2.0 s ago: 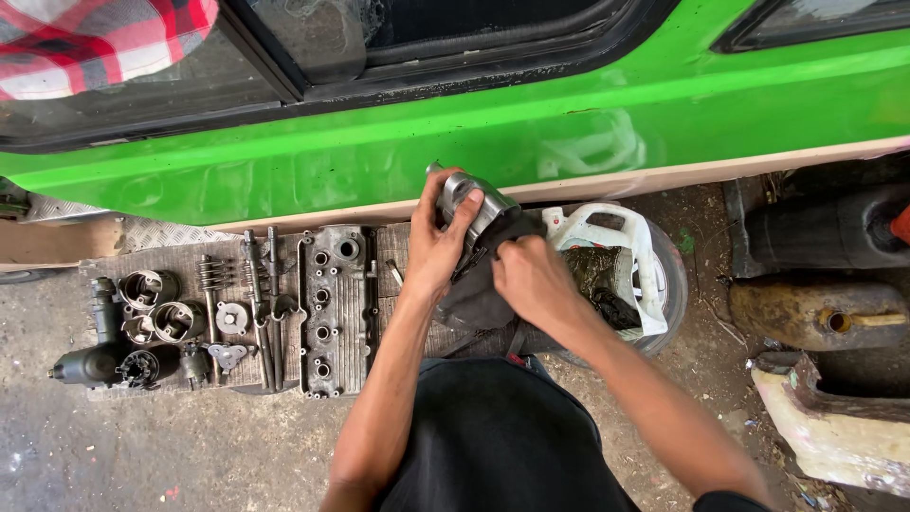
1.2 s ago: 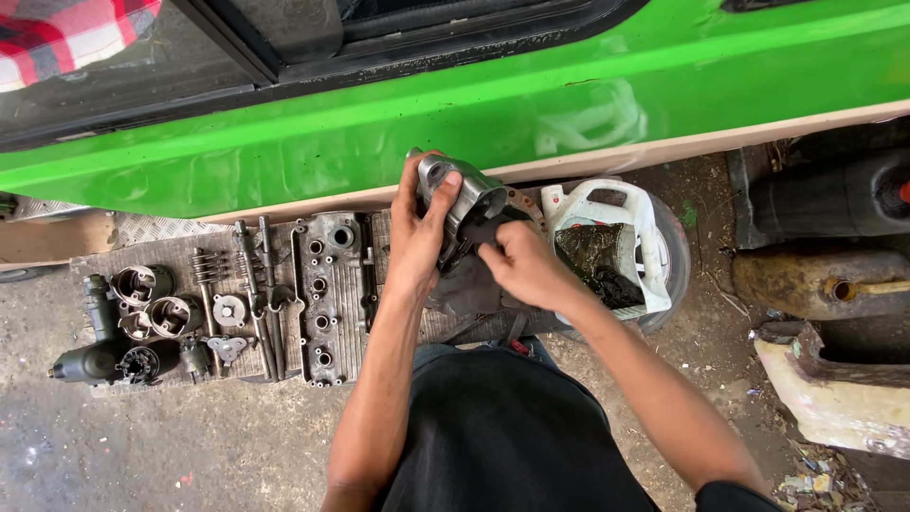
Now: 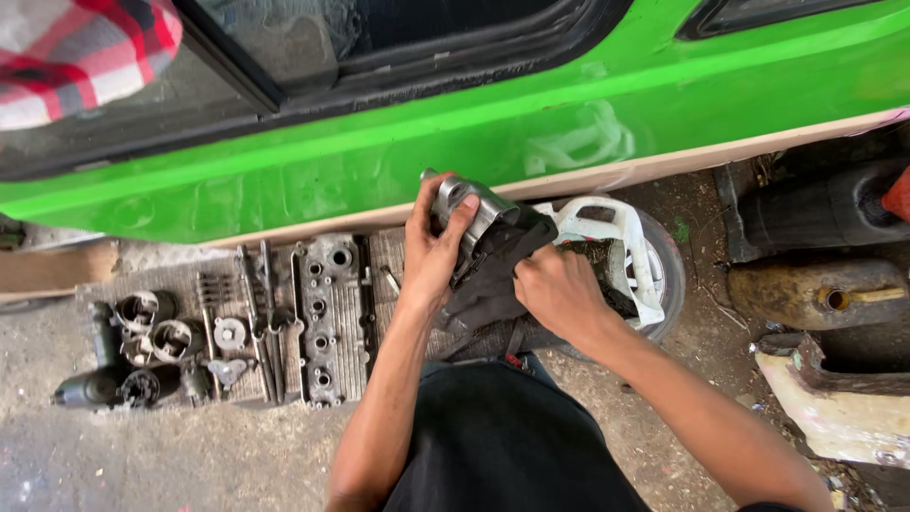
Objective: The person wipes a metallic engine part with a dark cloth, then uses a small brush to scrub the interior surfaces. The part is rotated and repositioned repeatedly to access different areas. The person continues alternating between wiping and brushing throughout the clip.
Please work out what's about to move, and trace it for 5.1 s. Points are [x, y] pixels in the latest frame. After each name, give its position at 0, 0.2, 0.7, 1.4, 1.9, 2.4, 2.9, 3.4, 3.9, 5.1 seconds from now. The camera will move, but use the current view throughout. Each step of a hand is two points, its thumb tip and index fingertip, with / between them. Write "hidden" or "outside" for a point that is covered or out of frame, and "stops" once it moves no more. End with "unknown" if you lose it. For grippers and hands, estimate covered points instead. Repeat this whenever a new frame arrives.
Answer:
metal engine housing: [473, 213] [477, 221] [477, 219] [465, 226] [399, 213] [429, 227] [446, 220] [450, 210] [456, 212] [454, 216]
dark cloth: [491, 277] [487, 285] [495, 283] [476, 293] [478, 256] [492, 263] [481, 282] [478, 286] [480, 291] [477, 300]
left hand: [474, 202]/[463, 181] [478, 205]/[467, 183] [483, 210]/[470, 188] [465, 214]/[454, 192] [377, 191]/[367, 170] [405, 201]/[395, 176] [435, 201]/[427, 183] [457, 205]/[438, 185] [457, 204]/[440, 184] [451, 214]/[432, 192]
right hand: [522, 279]/[534, 276] [505, 285]/[517, 290] [525, 288]/[528, 277] [495, 285]/[495, 295] [572, 224]/[554, 226] [571, 262]/[580, 233] [496, 240]/[505, 224] [492, 200]/[510, 197] [488, 217]/[505, 217] [478, 233]/[492, 241]

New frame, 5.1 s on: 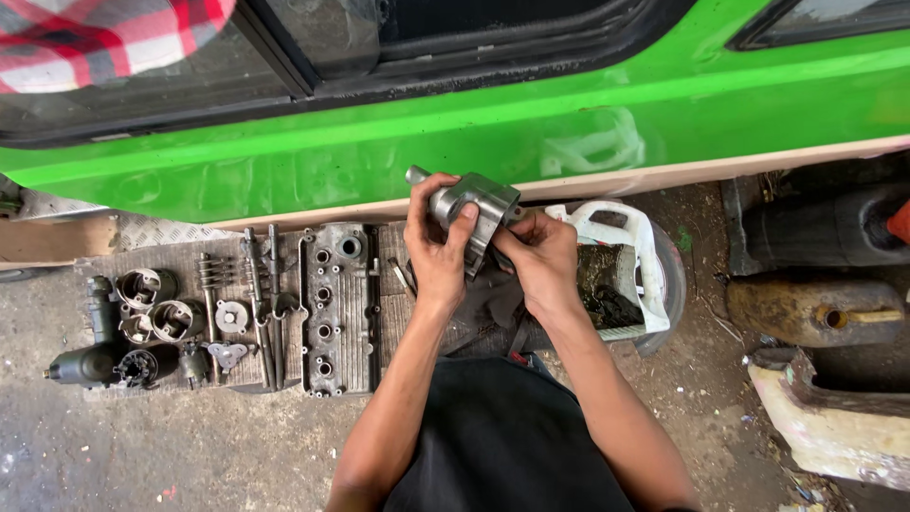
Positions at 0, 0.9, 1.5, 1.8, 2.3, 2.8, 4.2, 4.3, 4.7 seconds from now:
metal engine housing: [476, 209] [479, 221] [463, 224] [468, 227] [483, 231] [477, 238] [464, 230] [457, 227] [451, 246]
left hand: [474, 207]/[455, 184] [486, 223]/[467, 193] [453, 207]/[439, 187] [466, 211]/[453, 191] [484, 216]/[476, 196] [464, 214]/[463, 192] [448, 208]/[443, 185] [429, 211]/[433, 180] [401, 227]/[431, 193]
right hand: [495, 228]/[509, 236] [495, 243]/[510, 240] [481, 241]/[479, 228] [491, 234]/[493, 223] [492, 257]/[488, 243] [512, 260]/[514, 242] [507, 279]/[503, 267] [518, 264]/[516, 249] [488, 281]/[492, 263]

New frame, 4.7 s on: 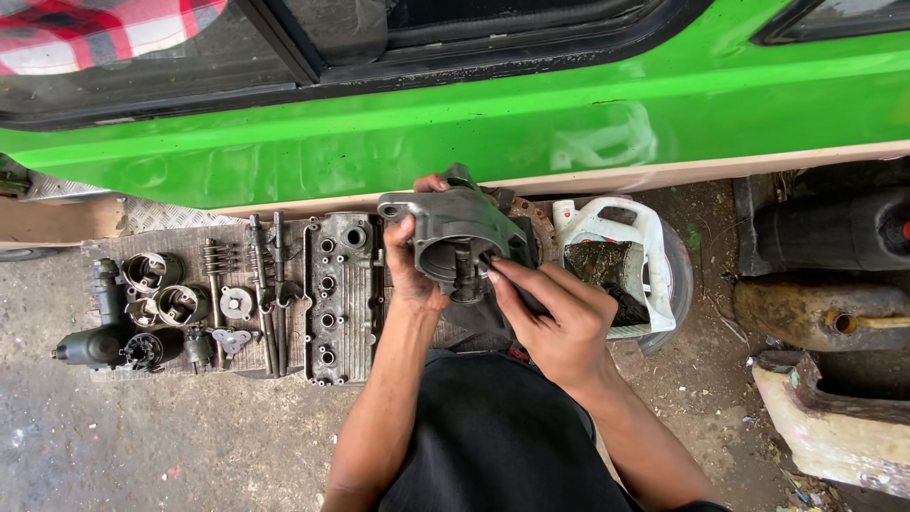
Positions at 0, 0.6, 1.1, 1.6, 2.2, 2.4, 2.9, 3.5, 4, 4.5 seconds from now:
metal engine housing: [459, 239] [490, 236] [499, 231] [503, 235] [504, 233] [505, 232] [460, 233] [460, 248] [450, 251] [446, 257]
dark cloth: [491, 306] [484, 308] [493, 309] [491, 307] [489, 311] [497, 307] [526, 286] [529, 284] [516, 269] [517, 265]
left hand: [408, 219]/[440, 184] [478, 245]/[478, 204] [492, 233]/[486, 198] [512, 238]/[500, 203] [518, 241]/[502, 207] [514, 238]/[501, 205] [407, 201]/[448, 178] [410, 221]/[449, 197] [403, 228]/[448, 210] [396, 233]/[431, 207]
right hand: [497, 276]/[501, 257] [484, 265]/[491, 260] [491, 251]/[487, 252] [497, 257]/[496, 256] [512, 267]/[511, 264] [512, 248]/[506, 239] [576, 235]/[568, 225] [585, 213]/[591, 213] [535, 267]/[571, 215] [565, 257]/[571, 238]

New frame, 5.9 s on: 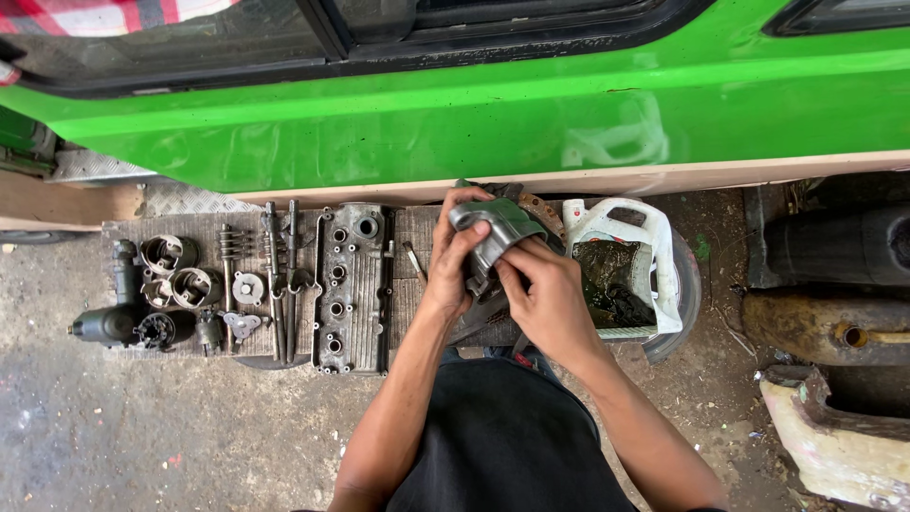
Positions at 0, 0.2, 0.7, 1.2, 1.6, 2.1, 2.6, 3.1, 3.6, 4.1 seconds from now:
left hand: [488, 230]/[487, 199] [478, 213]/[477, 184] [492, 216]/[488, 199] [477, 211]/[469, 192] [489, 210]/[478, 194] [495, 218]/[486, 201] [489, 221]/[485, 207] [504, 235]/[497, 217] [483, 227]/[478, 207] [490, 224]/[487, 206]
right hand: [499, 270]/[490, 254] [497, 250]/[493, 238] [498, 267]/[487, 252] [496, 283]/[481, 260] [499, 268]/[493, 253] [520, 284]/[506, 258] [526, 291]/[510, 261] [512, 296]/[500, 266] [517, 300]/[504, 269] [492, 272]/[483, 251]

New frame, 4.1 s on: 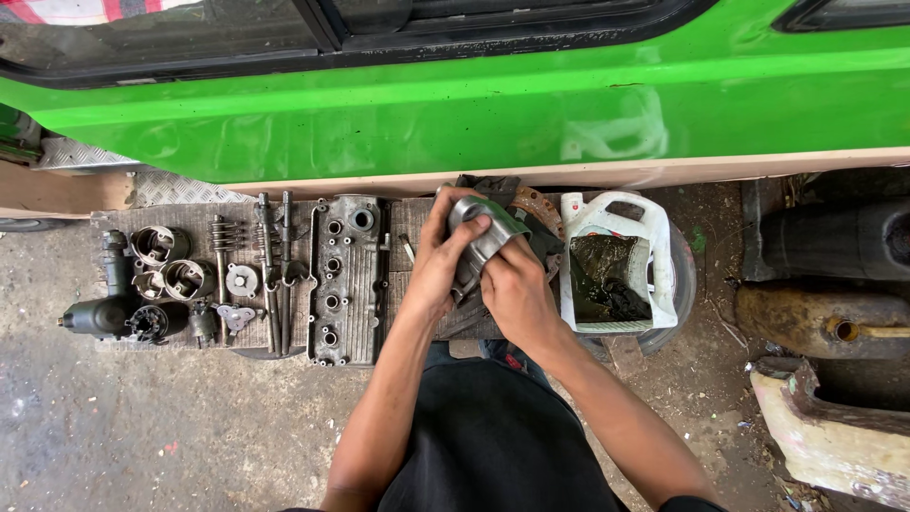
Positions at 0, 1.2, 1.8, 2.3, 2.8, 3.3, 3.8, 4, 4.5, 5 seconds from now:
metal engine housing: [483, 236] [471, 227] [472, 235] [414, 228] [416, 242] [381, 253] [386, 290] [401, 287] [420, 297] [436, 331]
dark cloth: [476, 299] [484, 271] [457, 298] [471, 258] [488, 240] [420, 259] [522, 276] stops
small brush: [408, 250] [408, 250] [408, 250] [408, 250] [408, 250] [408, 250] [408, 250] [408, 250] [440, 300] outside
left hand: [484, 224]/[481, 205] [462, 194]/[462, 183] [473, 219]/[466, 201] [374, 202]/[410, 193] [367, 211]/[410, 186] [329, 234]/[368, 207] [333, 273]/[392, 249] [352, 273]/[396, 258] [379, 285]/[412, 266] [402, 313]/[427, 296]
right hand: [486, 271]/[477, 251] [511, 257]/[504, 239] [489, 261]/[487, 257] [539, 213]/[533, 203] [560, 182]/[564, 161] [508, 226]/[498, 212] [447, 302]/[446, 289] [452, 304]/[456, 274] [469, 311]/[467, 276] [527, 439]/[527, 392]

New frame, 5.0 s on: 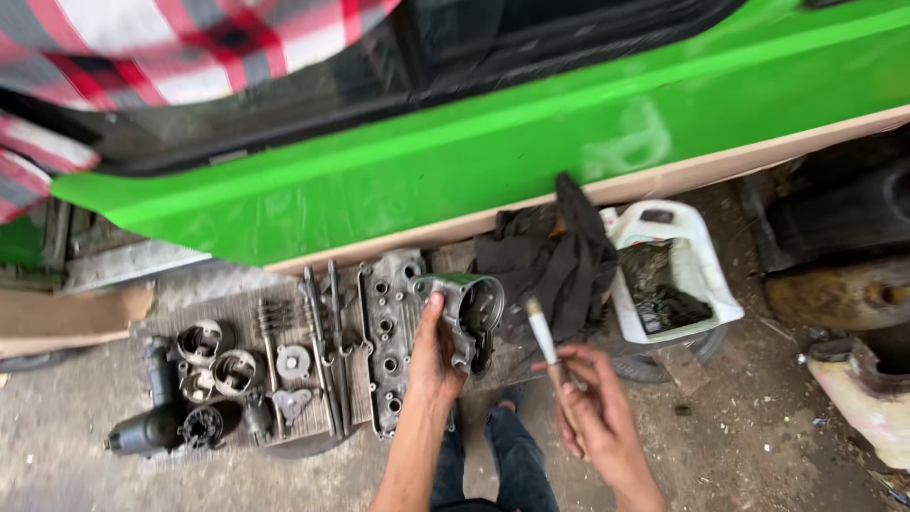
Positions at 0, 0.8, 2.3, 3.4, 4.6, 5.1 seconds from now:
metal engine housing: [466, 313] [503, 283] [527, 290] [528, 271] [531, 276] [531, 280]
dark cloth: [547, 270] [547, 270] [581, 260] [551, 266] [523, 259] [523, 259]
small brush: [550, 356] [618, 384] [640, 294] [616, 254] [664, 278] [672, 295]
left hand: [436, 298]/[454, 285] [500, 275]/[470, 245] [512, 273]/[524, 268] [515, 257]/[525, 256] [522, 262]/[520, 258] [517, 261]/[527, 259]
right hand: [563, 384]/[557, 345] [549, 344]/[541, 331] [594, 309]/[592, 300] [576, 334]/[576, 308] [607, 335]/[603, 320] [609, 344]/[611, 325]

